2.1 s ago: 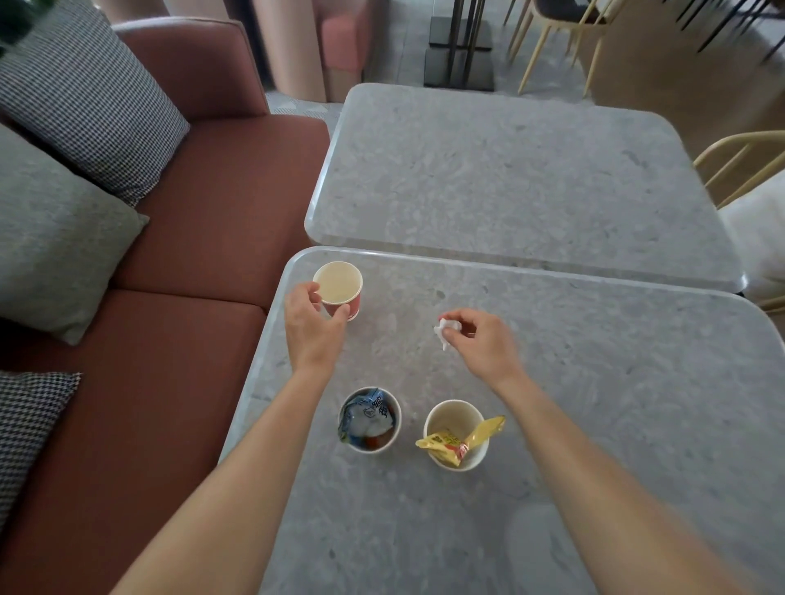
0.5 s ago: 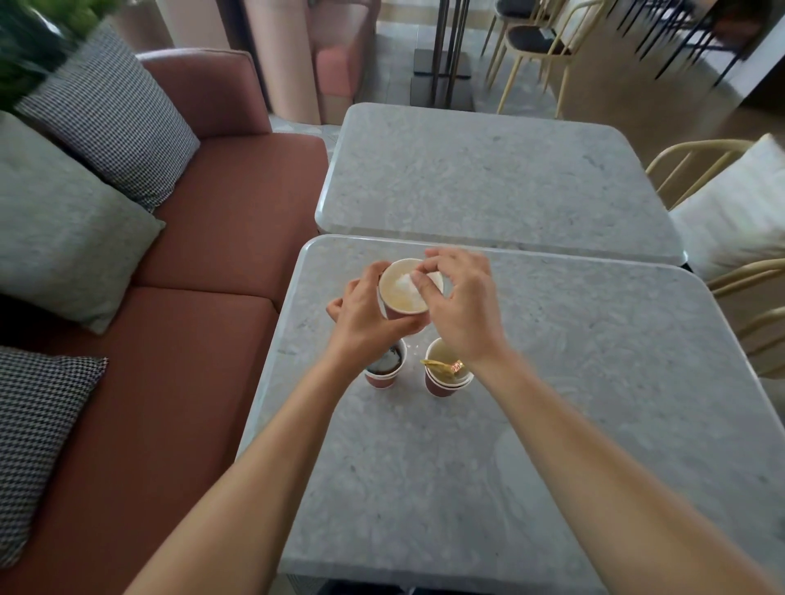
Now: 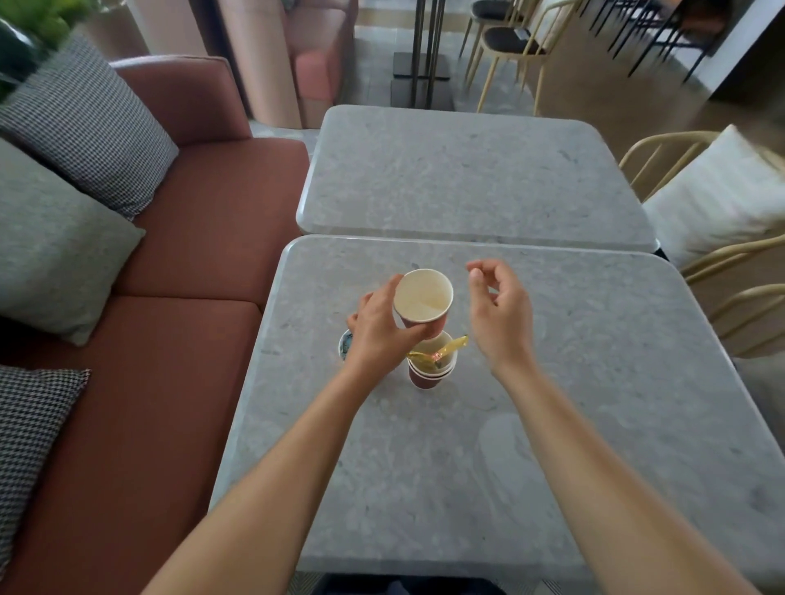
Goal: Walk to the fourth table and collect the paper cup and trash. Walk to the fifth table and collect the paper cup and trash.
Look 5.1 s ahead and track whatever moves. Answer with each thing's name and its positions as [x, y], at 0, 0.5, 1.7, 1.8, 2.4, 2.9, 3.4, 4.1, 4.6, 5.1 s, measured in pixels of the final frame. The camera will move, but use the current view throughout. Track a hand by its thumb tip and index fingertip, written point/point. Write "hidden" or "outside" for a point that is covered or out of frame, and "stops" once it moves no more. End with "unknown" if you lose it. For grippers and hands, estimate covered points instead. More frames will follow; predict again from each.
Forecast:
red paper cup: [423, 302] [443, 327] [433, 339] [433, 339] [433, 339] [432, 335] [466, 333] [593, 458] outside hidden
stacked paper cups with blue wrapper: [346, 345] [346, 345] [346, 345] [346, 345] [346, 345] [365, 348] [382, 339] [499, 400] outside outside
stacked paper cups with yellow wrapper: [430, 363] [430, 363] [430, 363] [430, 363] [430, 363] [422, 364] [450, 365] [544, 469] outside outside
left hand: [441, 317]/[413, 277] [462, 343]/[440, 308] [446, 358]/[406, 307] [446, 359]/[398, 302] [371, 344]/[326, 311] [390, 369]/[344, 330] [410, 360]/[365, 326] [517, 442]/[488, 378] outside/[770, 575] outside
right hand: [475, 269]/[465, 268] [498, 324]/[495, 319] [459, 360]/[471, 339] [453, 362]/[469, 337] [415, 388]/[448, 343] [407, 374]/[437, 335] [434, 370]/[470, 333] [524, 473]/[600, 463] outside unknown

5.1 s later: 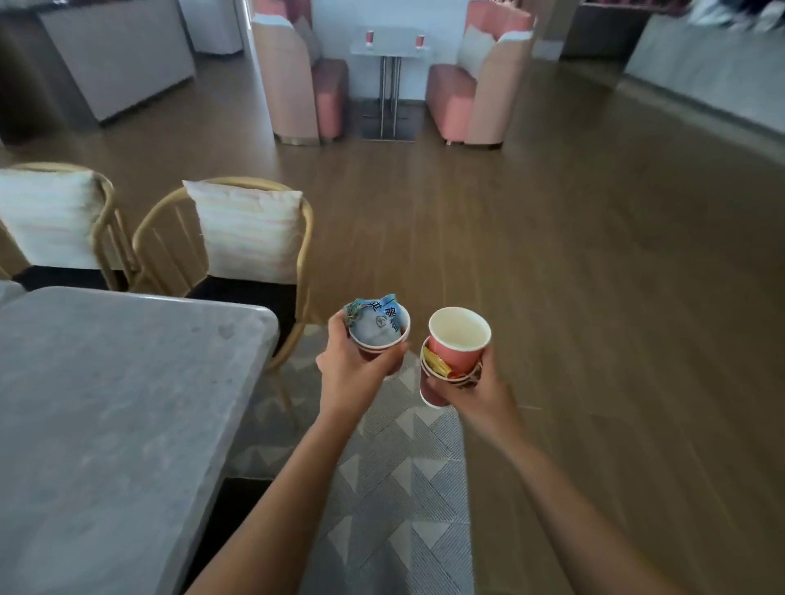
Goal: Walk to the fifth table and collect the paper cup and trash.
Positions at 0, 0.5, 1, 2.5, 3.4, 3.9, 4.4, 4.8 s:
red paper cup: [457, 339] [527, 294] [476, 212] [453, 102] [442, 73] [424, 55] [419, 45] [416, 35]
stacked paper cups with blue wrapper: [379, 328] [457, 275] [418, 199] [418, 96] [416, 65] [403, 47] [398, 39] [398, 29]
stacked paper cups with yellow wrapper: [442, 375] [507, 326] [460, 234] [447, 112] [439, 78] [420, 60] [415, 48] [413, 37]
left hand: [408, 347]/[364, 313] [482, 298]/[446, 262] [438, 213]/[409, 189] [427, 104]/[411, 95] [423, 72]/[409, 68] [410, 51]/[399, 49] [404, 43]/[393, 41] [403, 33]/[393, 31]
right hand: [426, 384]/[459, 336] [492, 330]/[524, 297] [448, 236]/[475, 215] [441, 115]/[454, 105] [434, 81]/[442, 77] [416, 64]/[424, 59] [412, 50]/[419, 49] [410, 39]/[417, 39]

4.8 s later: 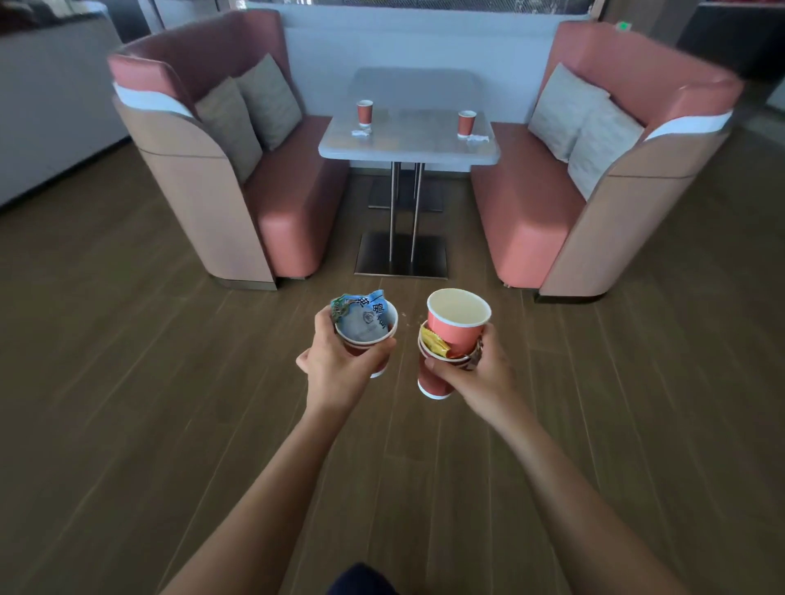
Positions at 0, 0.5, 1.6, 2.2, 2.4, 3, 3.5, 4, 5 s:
red paper cup: [457, 319] [424, 201] [429, 98] [425, 81] [423, 79] [428, 85] stops
stacked paper cups with blue wrapper: [365, 324] [358, 201] [390, 101] [392, 88] [392, 85] [399, 100] [398, 108] stops
stacked paper cups with yellow wrapper: [440, 364] [416, 244] [424, 131] [421, 110] [420, 106] [425, 109] [422, 114] stops
left hand: [393, 340]/[352, 305] [377, 207]/[350, 191] [403, 104]/[384, 97] [402, 93]/[387, 84] [401, 91]/[388, 79] [408, 104]/[394, 96] [406, 111]/[392, 104] [405, 93]/[391, 88] [452, 107]/[446, 101]
right hand: [425, 362]/[458, 315] [401, 233]/[430, 213] [415, 119]/[433, 112] [414, 100]/[431, 91] [413, 97]/[429, 89] [419, 101]/[431, 96] [416, 109]/[428, 103] [418, 102]/[440, 97] [478, 108]/[476, 101]

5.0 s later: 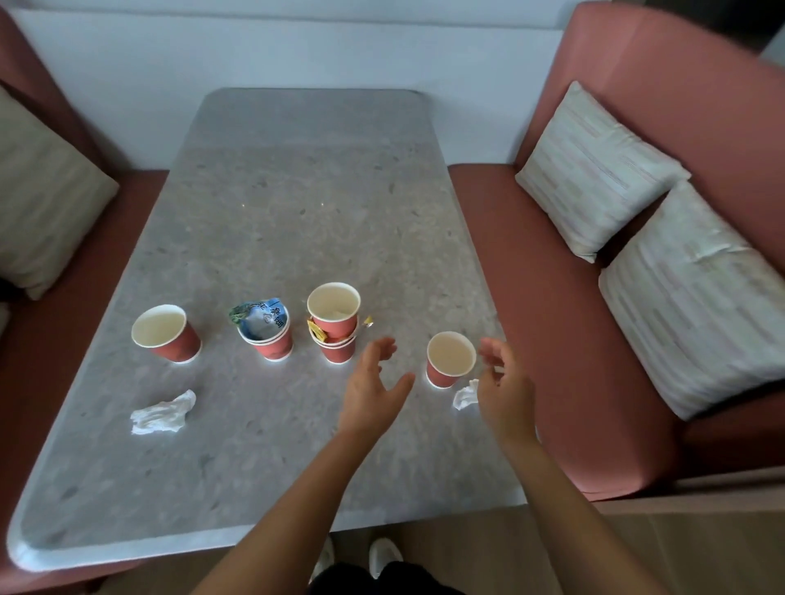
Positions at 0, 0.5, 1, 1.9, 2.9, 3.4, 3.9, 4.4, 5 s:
red paper cup: [449, 359] [449, 359] [453, 352] [257, 242] [342, 282] [340, 298] stops
crumpled white tissue: [466, 396] [465, 400] [488, 377] [331, 289] hidden hidden hidden hidden hidden
left hand: [413, 373]/[393, 342] [453, 378]/[413, 334] [470, 368]/[438, 332] [287, 252]/[235, 227] [356, 292]/[322, 258] [357, 312]/[295, 270] [222, 328]/[177, 303] [100, 365]/[74, 328] [177, 349]/[125, 316]
right hand: [488, 369]/[478, 343] [467, 398]/[468, 390] [496, 373]/[488, 365] [343, 286]/[336, 277] [397, 307]/[382, 288] [389, 302]/[378, 281] [287, 312]/[281, 289] [178, 379]/[162, 367] [170, 421]/[160, 414]

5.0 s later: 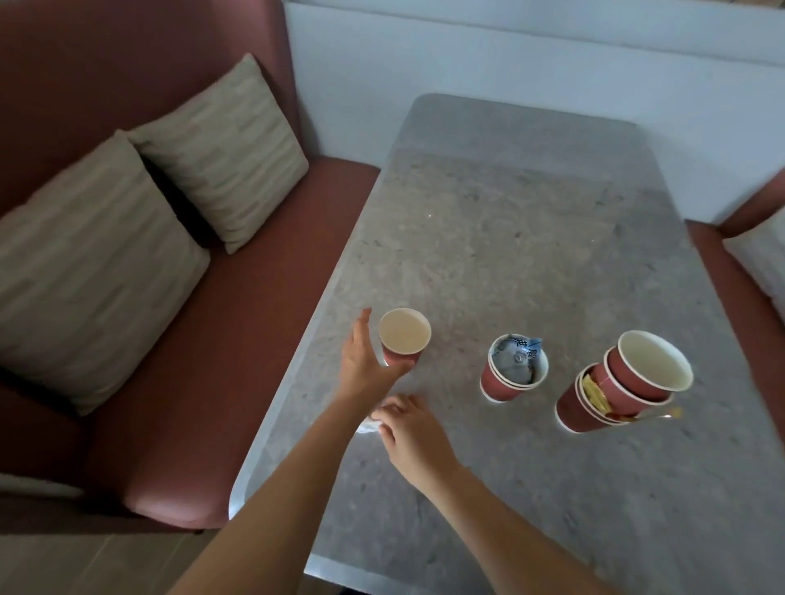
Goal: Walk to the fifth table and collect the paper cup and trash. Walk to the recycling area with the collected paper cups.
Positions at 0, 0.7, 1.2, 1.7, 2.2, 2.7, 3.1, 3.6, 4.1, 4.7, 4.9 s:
stacked paper cups with blue wrapper: [514, 367] [514, 367] [514, 367] [514, 367] [506, 361] [501, 358] [524, 301] [482, 329] [513, 326] [559, 328] [559, 333]
red paper cup: [404, 337] [418, 342] [464, 347] [511, 345] [448, 341] [428, 360] [438, 361] [449, 353] [477, 357] [546, 364] [547, 369]
crumpled white tissue: [369, 424] [461, 323] [464, 323] [506, 342] [444, 341] [423, 359] [434, 360] hidden hidden hidden hidden
left hand: [417, 361]/[368, 309] [436, 369]/[397, 317] [481, 365]/[454, 313] [564, 376]/[491, 310] [474, 364]/[428, 309] [449, 382]/[403, 326] [462, 383]/[412, 324] [483, 360]/[447, 313] [526, 369]/[491, 322] [586, 378]/[543, 325] [587, 384]/[542, 328]
right hand: [382, 433]/[374, 422] [477, 338]/[475, 327] [482, 341]/[481, 330] [576, 339]/[559, 315] [499, 378]/[527, 326] [493, 370]/[508, 331] [515, 300]/[568, 253] [467, 346]/[504, 285] [501, 340]/[541, 284] [662, 367]/[731, 334] [623, 401]/[711, 367]

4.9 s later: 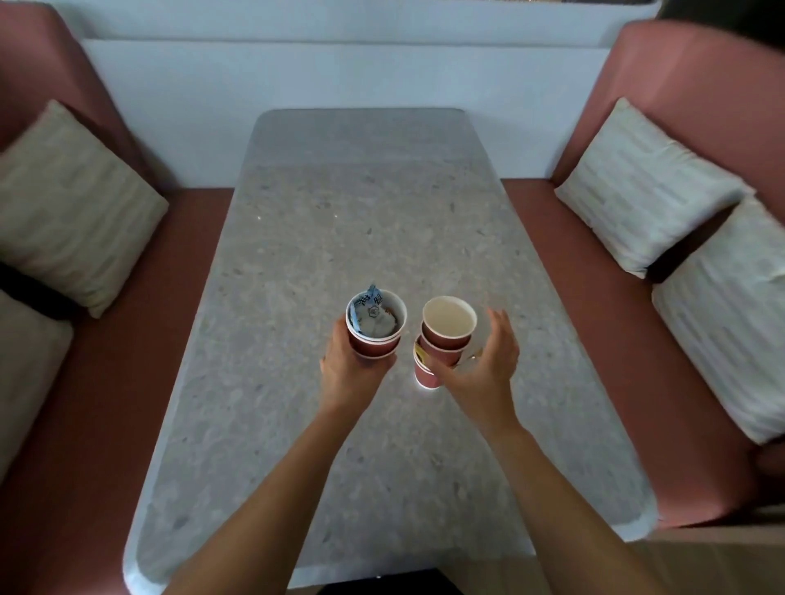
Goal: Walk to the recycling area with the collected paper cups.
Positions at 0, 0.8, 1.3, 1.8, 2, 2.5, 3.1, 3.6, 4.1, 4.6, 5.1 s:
red paper cup: [442, 347] [430, 344] [314, 356] outside outside outside hidden hidden hidden outside outside
stacked paper cups with blue wrapper: [377, 318] [347, 333] [207, 383] outside outside hidden hidden hidden hidden outside outside
stacked paper cups with yellow wrapper: [428, 369] [420, 368] [298, 387] outside outside hidden hidden hidden hidden outside outside
red paper cup: [449, 321] [432, 314] [311, 316] outside outside outside hidden hidden outside outside outside
red paper cup: [374, 350] [351, 365] [223, 423] outside outside hidden hidden hidden hidden outside outside
left hand: [402, 353]/[366, 317] [373, 365]/[340, 331] [255, 411]/[195, 385] outside outside unknown
right hand: [425, 358]/[487, 311] [404, 366]/[434, 329] [292, 397]/[314, 332] outside outside outside unknown

